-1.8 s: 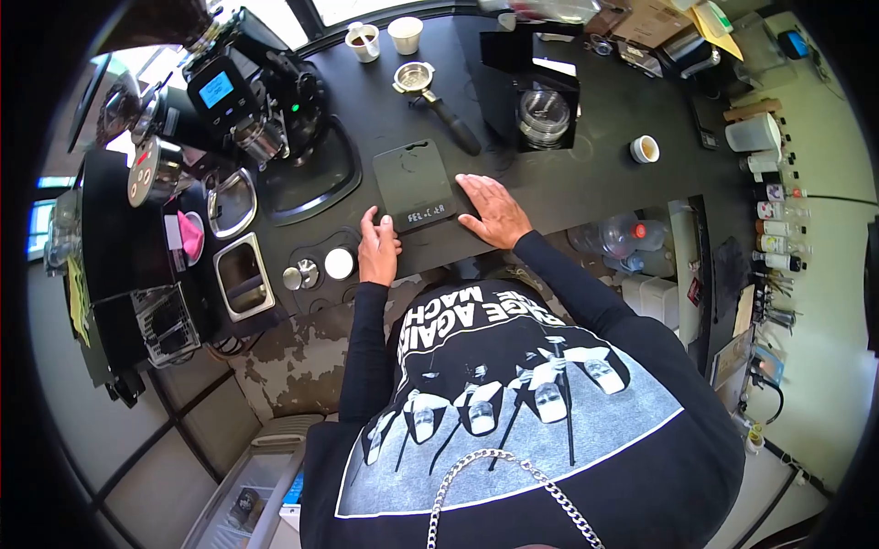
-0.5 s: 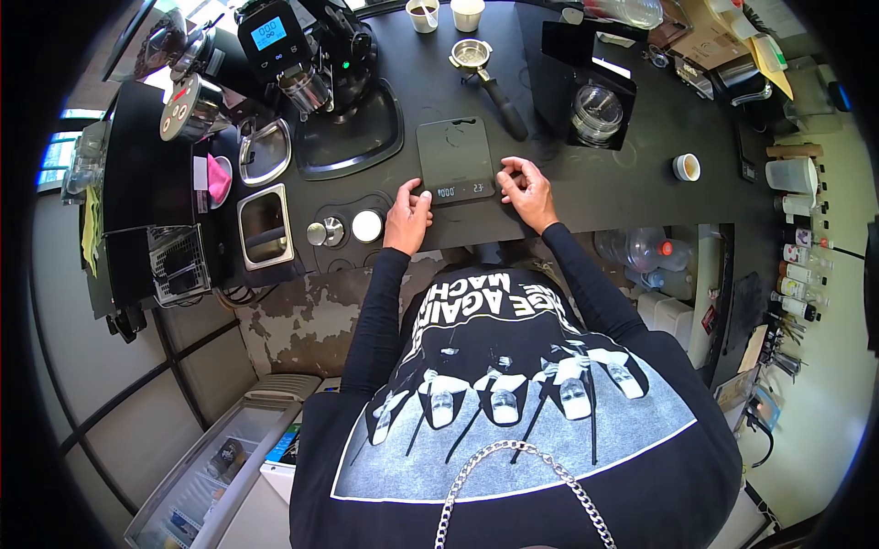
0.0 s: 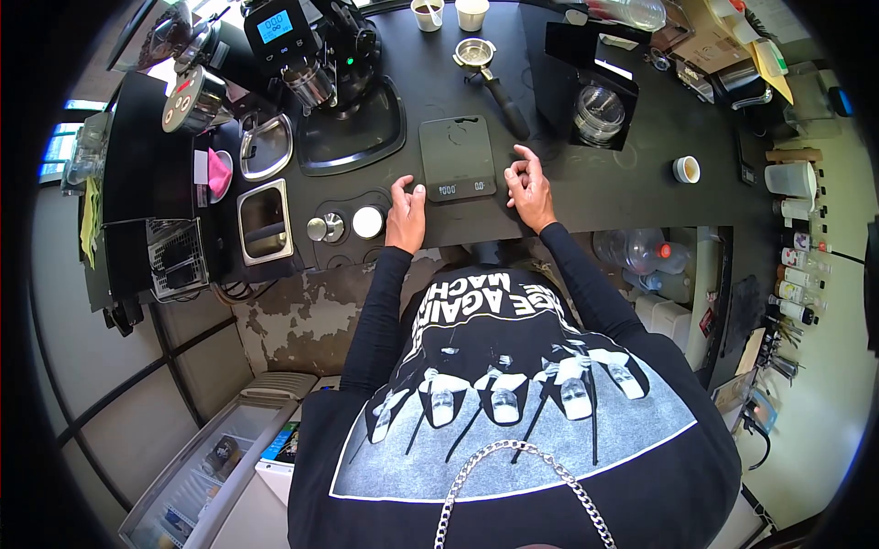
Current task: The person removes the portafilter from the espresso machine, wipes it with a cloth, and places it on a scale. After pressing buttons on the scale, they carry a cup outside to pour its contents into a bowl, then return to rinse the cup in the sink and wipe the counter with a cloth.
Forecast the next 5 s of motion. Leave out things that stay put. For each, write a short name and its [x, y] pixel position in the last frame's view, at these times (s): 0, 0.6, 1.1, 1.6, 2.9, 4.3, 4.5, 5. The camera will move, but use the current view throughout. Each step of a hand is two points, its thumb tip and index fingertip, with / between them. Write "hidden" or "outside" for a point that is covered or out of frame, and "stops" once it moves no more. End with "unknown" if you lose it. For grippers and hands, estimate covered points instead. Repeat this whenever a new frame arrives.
left hand: [418, 189]/[408, 180] [427, 192]/[414, 190] stops

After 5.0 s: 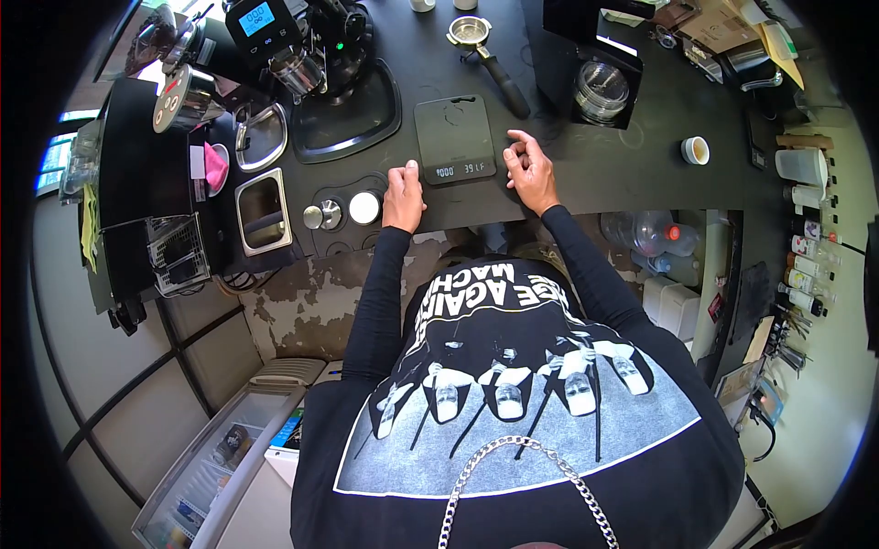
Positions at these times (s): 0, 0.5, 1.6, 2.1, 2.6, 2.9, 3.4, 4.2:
right hand: [505, 153]/[510, 135] [500, 157]/[509, 135] [490, 165]/[511, 132] stops

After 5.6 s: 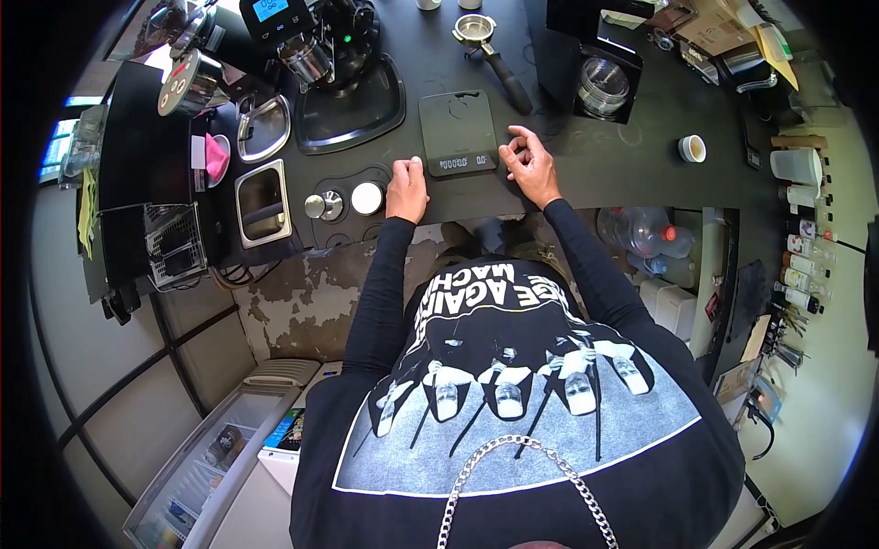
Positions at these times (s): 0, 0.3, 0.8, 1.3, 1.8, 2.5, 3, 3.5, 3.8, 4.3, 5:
small espresso cup: [691, 148] [691, 148] [691, 148] [691, 148] [691, 148] [691, 148] [691, 148] [693, 150] [691, 153] [709, 234] [607, 467]
left hand: [415, 158]/[415, 170] [416, 158]/[415, 170] [416, 159]/[416, 170] [417, 159]/[416, 170] [416, 158]/[415, 169] [417, 159]/[416, 171] [435, 189]/[438, 205] [561, 184]/[555, 200] [608, 202]/[602, 219] [620, 225]/[609, 235] [655, 413]/[645, 407]
right hand: [501, 150]/[511, 131] [499, 153]/[510, 132] [495, 160]/[509, 132] [495, 160]/[508, 132] [505, 151]/[508, 135] [509, 147]/[510, 136] [637, 170]/[655, 169] [679, 155]/[701, 151] [679, 158]/[696, 147] [694, 239]/[712, 227] [604, 460]/[607, 466]

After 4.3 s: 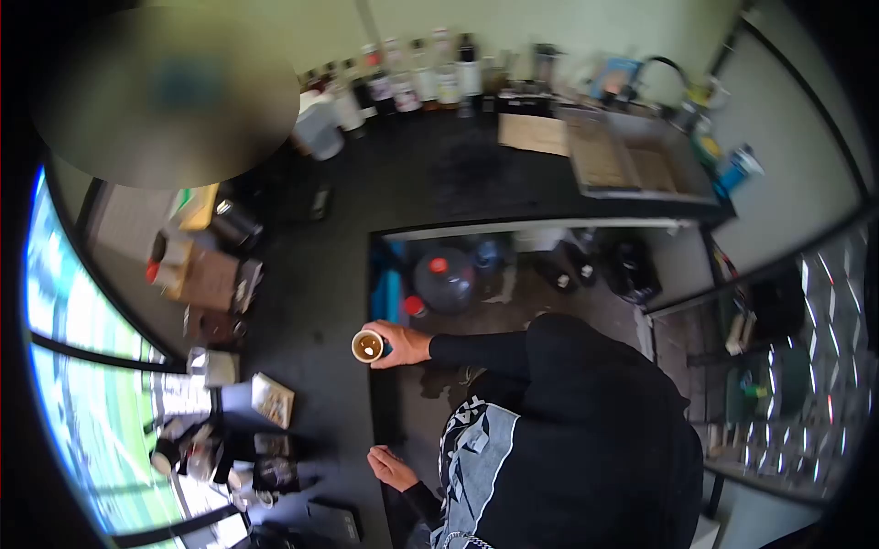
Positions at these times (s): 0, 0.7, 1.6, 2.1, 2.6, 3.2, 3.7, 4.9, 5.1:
small espresso cup: [368, 346] [691, 355] [752, 383] [745, 385] [753, 381] [740, 359] [740, 334] [455, 414] [505, 359]
left hand: [374, 448]/[388, 450] [607, 348]/[601, 353] [781, 253]/[777, 240] [762, 257]/[756, 245] [763, 260]/[757, 247] [802, 247]/[800, 229] [687, 413]/[671, 396] [491, 488]/[471, 486] [535, 466]/[520, 458]
right hand: [376, 366]/[365, 332] [679, 364]/[692, 347] [749, 379]/[751, 388] [746, 380]/[742, 392] [756, 379]/[750, 383] [734, 357]/[740, 362] [730, 346]/[740, 325] [467, 426]/[445, 399] [510, 377]/[494, 349]

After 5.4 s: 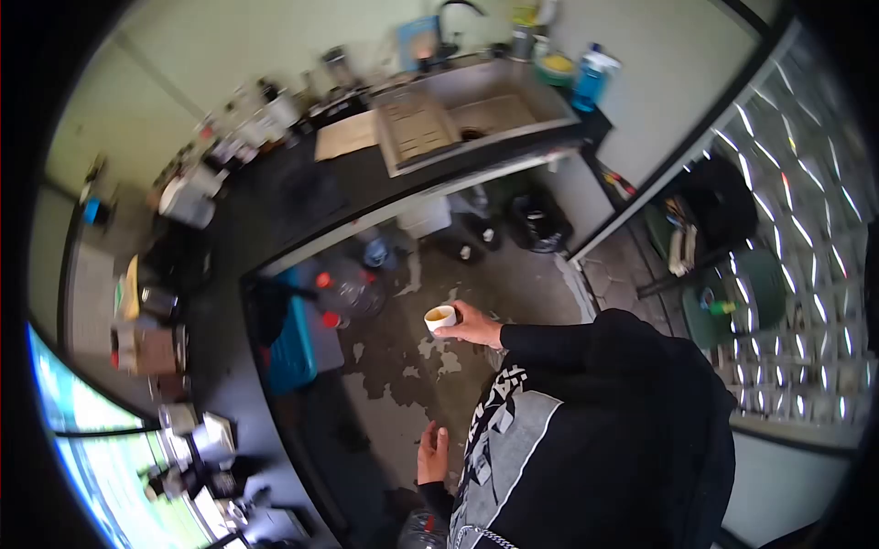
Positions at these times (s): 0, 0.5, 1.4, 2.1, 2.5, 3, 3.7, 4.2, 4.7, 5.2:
small espresso cup: [441, 320] [554, 241] [516, 117] [516, 86] [484, 53] [493, 60] [488, 64] [489, 63] [481, 68] [486, 61]
left hand: [440, 431]/[433, 423] [482, 261]/[476, 267] [468, 65]/[460, 55] [471, 64]/[462, 57] [455, 126]/[447, 125] [444, 113]/[436, 113] [457, 114]/[448, 114] [442, 105]/[441, 106] [469, 60]/[469, 59] [500, 66]/[487, 66]
right hand: [436, 333]/[440, 311] [553, 258]/[555, 234] [509, 125]/[522, 113] [512, 93]/[519, 84] [481, 62]/[489, 50] [489, 66]/[496, 58] [486, 70]/[491, 62] [484, 71]/[494, 55] [475, 74]/[489, 64] [484, 72]/[492, 56]

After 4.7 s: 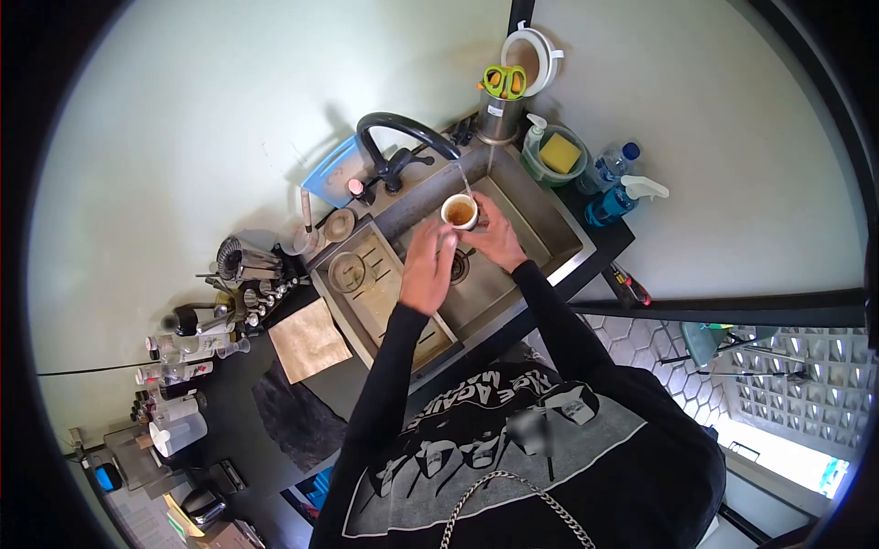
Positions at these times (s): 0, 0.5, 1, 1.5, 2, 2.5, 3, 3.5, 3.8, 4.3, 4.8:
small espresso cup: [460, 213] [467, 204] [462, 198] [465, 194] [462, 203] stops
left hand: [451, 242]/[446, 225] [496, 222]/[469, 209] [435, 197]/[453, 193] [470, 192]/[438, 184] [487, 204]/[467, 196] [486, 215]/[459, 206] [445, 205]/[435, 202] [473, 202]/[453, 194] [444, 192]/[442, 197] [437, 197]/[440, 183] [464, 204]/[449, 198]
right hand: [456, 234]/[469, 198] [468, 224]/[474, 188] [466, 213]/[464, 175] [469, 211]/[468, 173] [464, 218]/[462, 186] [464, 216]/[460, 183] [459, 223]/[457, 185] [463, 209]/[457, 179] [455, 213]/[456, 179] stops

